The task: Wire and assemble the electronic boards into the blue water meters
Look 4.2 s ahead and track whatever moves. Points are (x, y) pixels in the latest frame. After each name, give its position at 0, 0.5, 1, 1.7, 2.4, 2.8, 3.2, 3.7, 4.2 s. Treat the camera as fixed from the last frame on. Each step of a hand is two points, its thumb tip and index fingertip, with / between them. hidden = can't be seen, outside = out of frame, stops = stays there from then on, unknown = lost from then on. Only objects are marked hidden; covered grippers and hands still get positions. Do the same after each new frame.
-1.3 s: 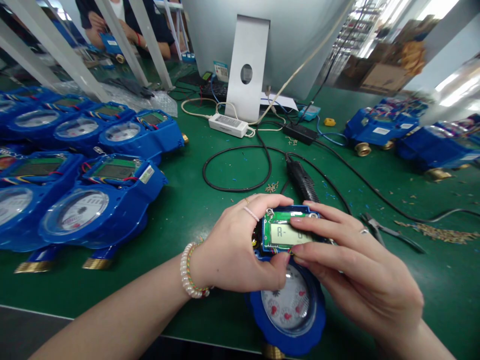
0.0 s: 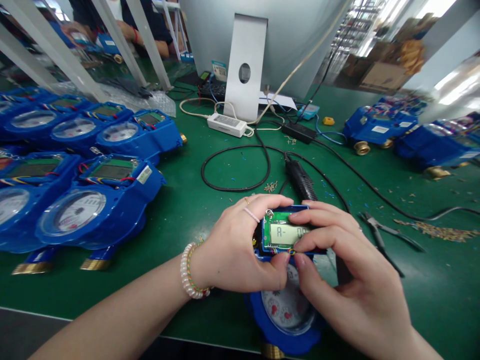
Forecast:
right hand: (298, 252)/(297, 252) (298, 251)/(300, 259) (297, 252)/(300, 261) (301, 250)/(298, 252) (300, 255)/(290, 245) (306, 255)/(289, 252) (305, 256)/(300, 257) (305, 256)/(298, 254) (291, 263)/(295, 202)

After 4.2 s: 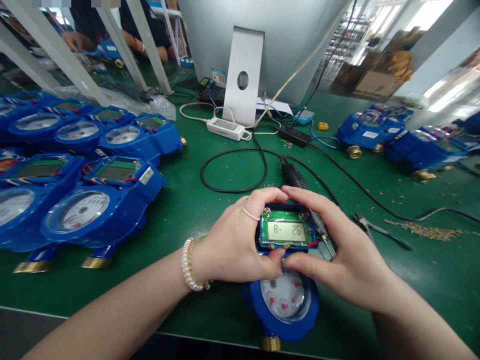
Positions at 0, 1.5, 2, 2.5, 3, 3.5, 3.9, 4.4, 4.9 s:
LCD circuit board in blue tray: (287, 228) (279, 209) (279, 209) (280, 209) (280, 210) (282, 208) (282, 209) (283, 209) (285, 216)
left hand: (281, 255)/(289, 199) (282, 233)/(269, 179) (280, 233)/(269, 177) (278, 233)/(268, 179) (277, 234)/(269, 179) (279, 235)/(271, 180) (278, 235)/(269, 181) (278, 231)/(267, 179) (287, 249)/(272, 185)
right hand: (285, 257)/(288, 201) (276, 237)/(279, 243) (272, 237)/(272, 251) (277, 238)/(276, 248) (278, 234)/(275, 247) (285, 238)/(275, 245) (285, 236)/(277, 251) (288, 243)/(281, 247) (298, 234)/(305, 186)

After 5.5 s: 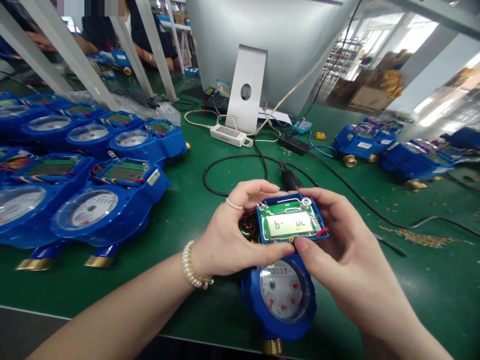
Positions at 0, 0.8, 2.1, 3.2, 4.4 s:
left hand: (293, 255)/(281, 193) (283, 251)/(284, 191) (271, 246)/(281, 189) (292, 252)/(281, 190) (293, 259)/(284, 194)
right hand: (295, 234)/(300, 195) (292, 237)/(301, 199) (289, 232)/(296, 196) (293, 236)/(301, 197) (308, 256)/(298, 252)

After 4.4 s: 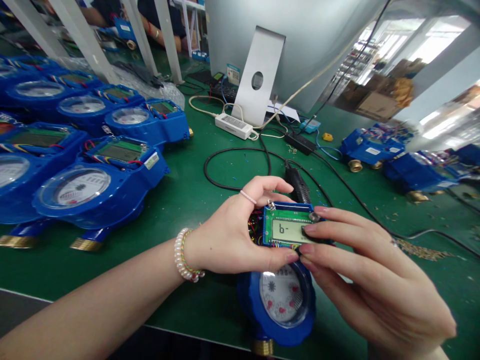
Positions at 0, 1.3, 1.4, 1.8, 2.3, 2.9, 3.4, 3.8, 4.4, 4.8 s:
LCD circuit board in blue tray: (291, 227) (288, 227) (288, 227) (288, 228) (290, 227) (299, 231) (295, 227) (305, 220) stops
left hand: (299, 263)/(296, 192) (294, 262)/(293, 195) (295, 264)/(293, 194) (292, 262)/(292, 196) (289, 258)/(293, 197) (289, 266)/(303, 202) (288, 257)/(298, 194) (289, 250)/(286, 191) (283, 240)/(289, 242) (273, 246)/(278, 237)
right hand: (313, 260)/(305, 256) (317, 259)/(303, 250) (317, 259)/(304, 250) (316, 256)/(299, 251) (312, 254)/(293, 248) (276, 247)/(278, 192) (271, 235)/(274, 206) (286, 222)/(289, 198) (284, 218)/(289, 200) (287, 217)/(286, 205)

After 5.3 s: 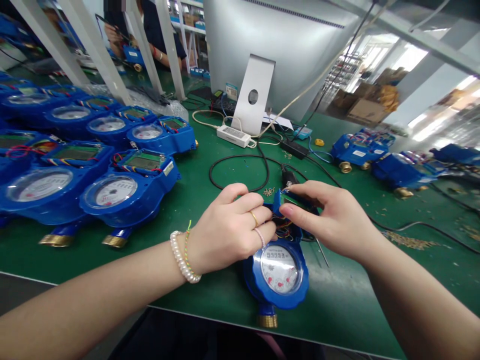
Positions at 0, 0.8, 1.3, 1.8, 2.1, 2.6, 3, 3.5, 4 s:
LCD circuit board in blue tray: (295, 206) (291, 211) (288, 212) (286, 215) (282, 213) (276, 214) stops
left hand: (273, 226)/(270, 225) (280, 222)/(267, 217) (275, 219)/(268, 219) (271, 221)/(269, 221) (267, 219)/(267, 222) (259, 216)/(259, 219) (257, 216)/(257, 221) (253, 211)/(260, 193) (248, 212)/(252, 214)
right hand: (280, 205)/(281, 199) (279, 222)/(282, 194) (279, 223)/(280, 195) (278, 231)/(278, 197) (273, 230)/(273, 194) (265, 230)/(267, 197) (264, 230)/(266, 199) (264, 233)/(268, 199) (264, 235)/(269, 199)

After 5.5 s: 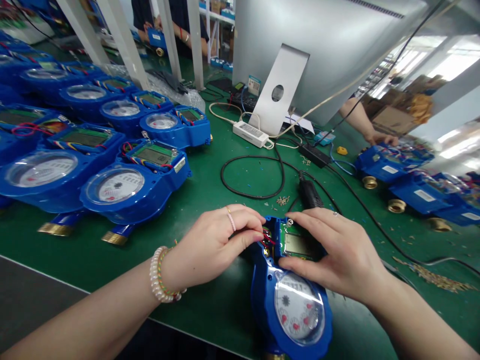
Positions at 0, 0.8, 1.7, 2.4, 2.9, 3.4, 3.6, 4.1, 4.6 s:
LCD circuit board in blue tray: (298, 242) (299, 244) (308, 246) (305, 246) (304, 246) (301, 245) (303, 247) (300, 250) (304, 250)
left hand: (259, 232)/(264, 235) (269, 238)/(275, 220) (292, 253)/(291, 225) (291, 252)/(292, 222) (293, 255)/(292, 222) (295, 262)/(293, 223) (301, 266)/(292, 222) (305, 267)/(288, 224) (300, 265)/(285, 221)
right hand: (281, 261)/(290, 220) (280, 258)/(285, 215) (330, 246)/(319, 213) (328, 257)/(315, 222) (303, 255)/(308, 222) (313, 251)/(309, 224) (305, 254)/(309, 223) (342, 259)/(328, 230) (325, 258)/(323, 231)

